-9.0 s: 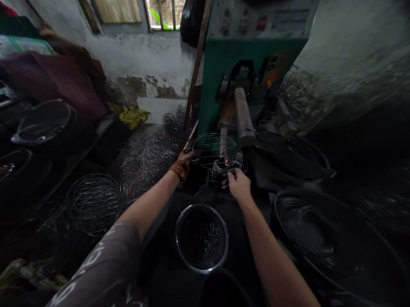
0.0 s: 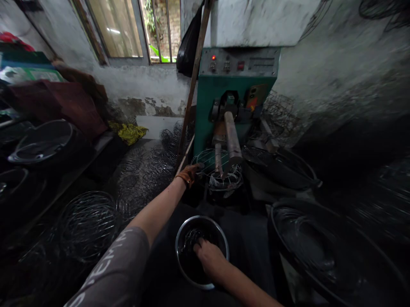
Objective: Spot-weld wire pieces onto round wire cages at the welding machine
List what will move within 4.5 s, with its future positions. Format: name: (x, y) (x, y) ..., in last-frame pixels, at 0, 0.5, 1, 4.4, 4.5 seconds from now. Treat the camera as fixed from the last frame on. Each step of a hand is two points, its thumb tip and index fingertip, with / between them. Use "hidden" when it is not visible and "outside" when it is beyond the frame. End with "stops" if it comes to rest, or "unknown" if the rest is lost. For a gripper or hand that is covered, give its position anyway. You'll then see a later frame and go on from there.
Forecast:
right hand: (203, 259)/(193, 250) (192, 268)/(192, 269) (220, 189)/(222, 192) stops

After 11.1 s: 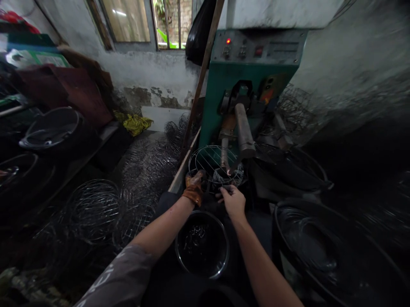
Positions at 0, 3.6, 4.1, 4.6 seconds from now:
right hand: (220, 185)/(221, 189) (205, 239)/(198, 237) (226, 193)/(224, 192) (220, 183)/(222, 187)

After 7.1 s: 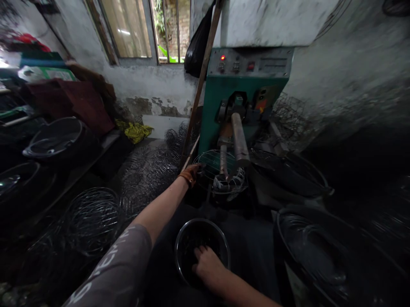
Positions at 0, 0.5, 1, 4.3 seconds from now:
left hand: (195, 156)/(196, 156) (205, 170)/(199, 170) (207, 175)/(200, 177) (207, 172)/(199, 167)
right hand: (194, 272)/(194, 271) (204, 284)/(197, 279) (221, 194)/(221, 198) (212, 220)/(213, 220)

